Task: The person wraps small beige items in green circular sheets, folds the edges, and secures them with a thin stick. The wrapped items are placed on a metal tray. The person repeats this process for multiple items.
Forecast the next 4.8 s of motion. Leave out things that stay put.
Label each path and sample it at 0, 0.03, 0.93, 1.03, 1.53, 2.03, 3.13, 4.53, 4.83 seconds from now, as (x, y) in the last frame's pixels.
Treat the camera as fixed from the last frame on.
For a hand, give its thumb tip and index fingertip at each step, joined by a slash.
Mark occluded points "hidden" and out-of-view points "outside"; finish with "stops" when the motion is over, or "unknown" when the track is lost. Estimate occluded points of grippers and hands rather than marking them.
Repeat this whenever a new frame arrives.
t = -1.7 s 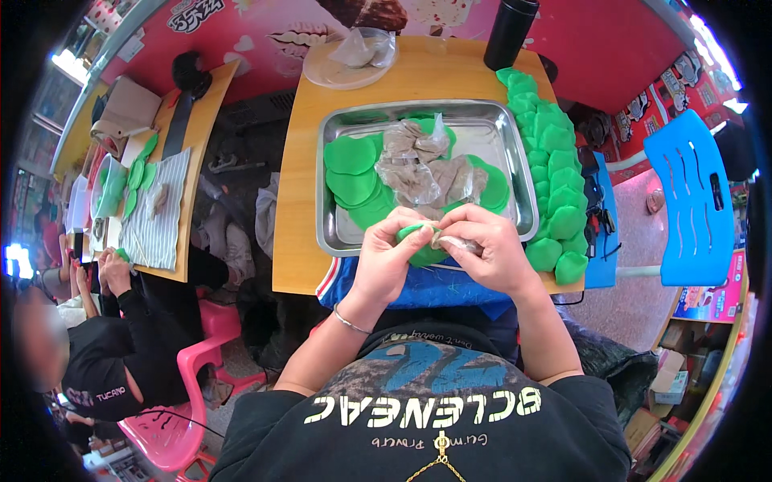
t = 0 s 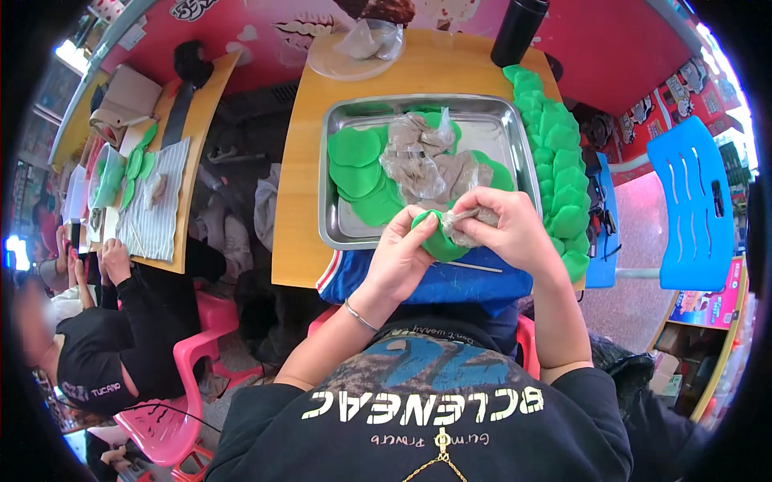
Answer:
green round fabric pouch: (439, 237) (439, 238) (427, 221) (431, 211) (429, 208) (424, 222) (432, 237) stops
small beige plastic-wrapped packet: (467, 223) (467, 224) (457, 224) (456, 225) (448, 231) (462, 213) (454, 224) (463, 230) (462, 227)
left hand: (430, 215)/(429, 222) (431, 215)/(430, 222) (444, 223)/(446, 212) (444, 224)/(436, 200) (435, 226)/(427, 199) (450, 237)/(438, 201) (425, 217)/(427, 219) (434, 220)/(433, 223) (438, 221)/(435, 228)
right hand: (465, 222)/(461, 211) (465, 224)/(459, 214) (438, 221)/(445, 210) (445, 214)/(446, 208) (447, 227)/(437, 207) (447, 219)/(454, 194) (451, 233)/(450, 222) stops

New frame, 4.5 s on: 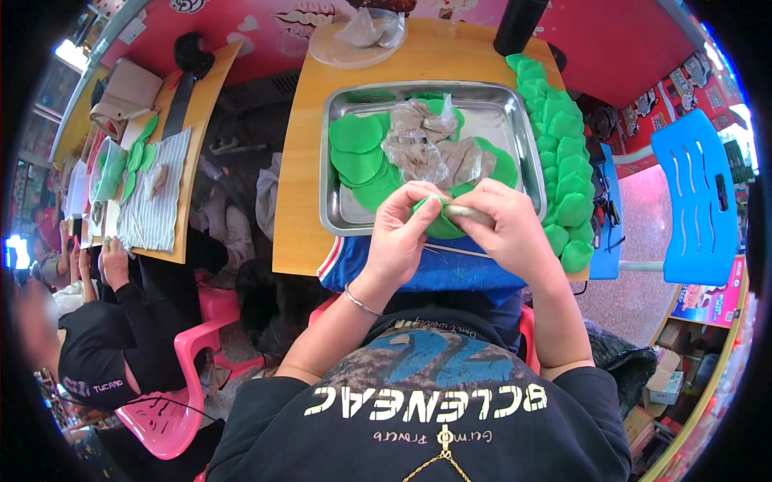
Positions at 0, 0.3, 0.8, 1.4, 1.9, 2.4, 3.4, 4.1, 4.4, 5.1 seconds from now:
green round fabric pouch: (439, 222) (439, 222) (440, 209) (429, 209) (433, 208) (437, 222) (441, 218) (429, 209) (431, 196) (435, 209)
small beige plastic-wrapped packet: (467, 214) (465, 212) (471, 215) (466, 219) (468, 195) (468, 208) (468, 211) hidden hidden hidden
left hand: (437, 204)/(436, 207) (441, 205)/(438, 212) (443, 198)/(455, 187) (424, 194)/(433, 185) (460, 232)/(447, 189) (428, 199)/(440, 198) (432, 199)/(429, 210) (432, 198)/(436, 194) (423, 194)/(431, 175) (424, 199)/(441, 185)
right hand: (457, 220)/(458, 209) (455, 222)/(455, 213) (457, 219)/(449, 198) (456, 228)/(450, 199) (460, 203)/(469, 185) (459, 213)/(462, 197) (458, 223)/(460, 209) (441, 230)/(442, 208) (449, 224)/(455, 196) (443, 227)/(456, 210)

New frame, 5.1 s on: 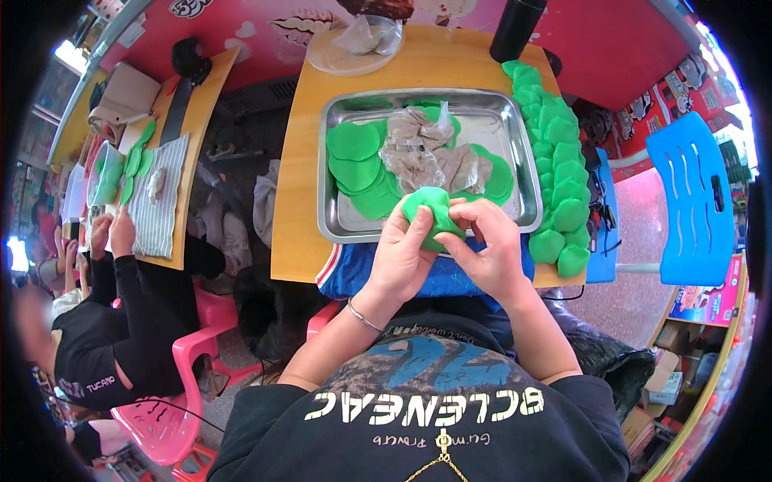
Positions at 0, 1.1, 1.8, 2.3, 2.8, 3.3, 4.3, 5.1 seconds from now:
green round fabric pouch: (433, 216) (426, 219) (423, 196) (423, 210) (420, 221) (420, 221) (451, 242) (476, 257)
left hand: (422, 206)/(438, 192) (439, 215)/(447, 187) (416, 209)/(432, 183) (423, 213)/(425, 192) (421, 216)/(422, 203) (421, 213)/(417, 202) (456, 241)/(458, 230) (416, 234)/(412, 218)
right hand: (441, 234)/(454, 217) (441, 249)/(439, 227) (436, 232)/(435, 211) (443, 225)/(446, 213) (441, 231)/(442, 216) (444, 225)/(451, 214) (459, 236)/(465, 230) (488, 252)/(491, 247)

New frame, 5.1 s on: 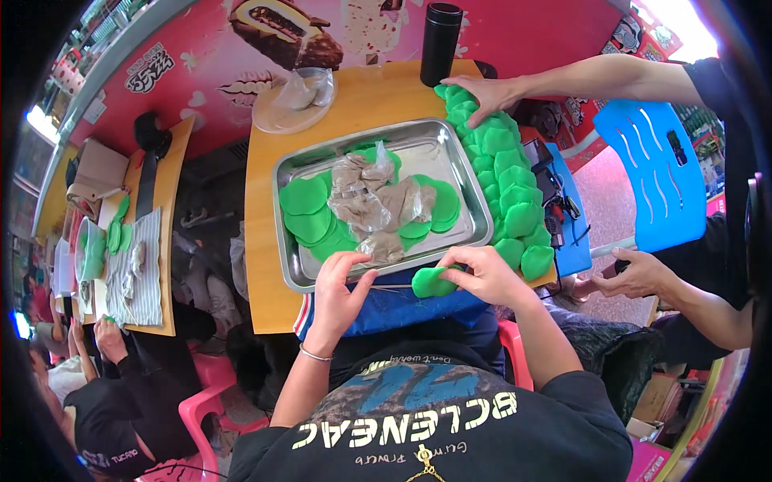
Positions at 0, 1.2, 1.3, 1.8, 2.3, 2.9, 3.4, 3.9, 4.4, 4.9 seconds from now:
green round fabric pouch: (433, 282) (447, 266) (447, 267) (439, 271) (442, 229) (459, 175) (434, 164) (506, 247) (619, 379) hidden
left hand: (372, 272)/(367, 258) (292, 222)/(251, 205) (227, 209)/(183, 215) (263, 233)/(261, 224) (257, 295)/(268, 217) unknown
right hand: (443, 275)/(447, 270) (451, 251)/(455, 251) (453, 251)/(457, 252) (448, 256)/(452, 253) (458, 225)/(459, 219) (474, 172)/(474, 165) (446, 157)/(449, 151) (521, 237)/(521, 231) (627, 376)/(625, 379) (595, 326)/(593, 328)

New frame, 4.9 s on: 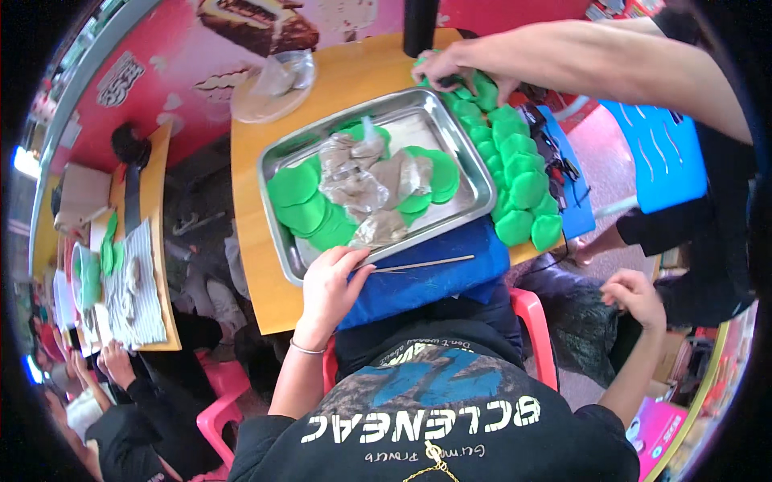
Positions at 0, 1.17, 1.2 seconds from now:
green round fabric pouch: (292, 186) (355, 225) (356, 225)
left hand: (367, 268)/(364, 253) (340, 238)/(340, 225) (341, 240)/(340, 225)
right hand: (610, 288)/(607, 290) (371, 229)/(363, 222) (372, 229)/(363, 223)

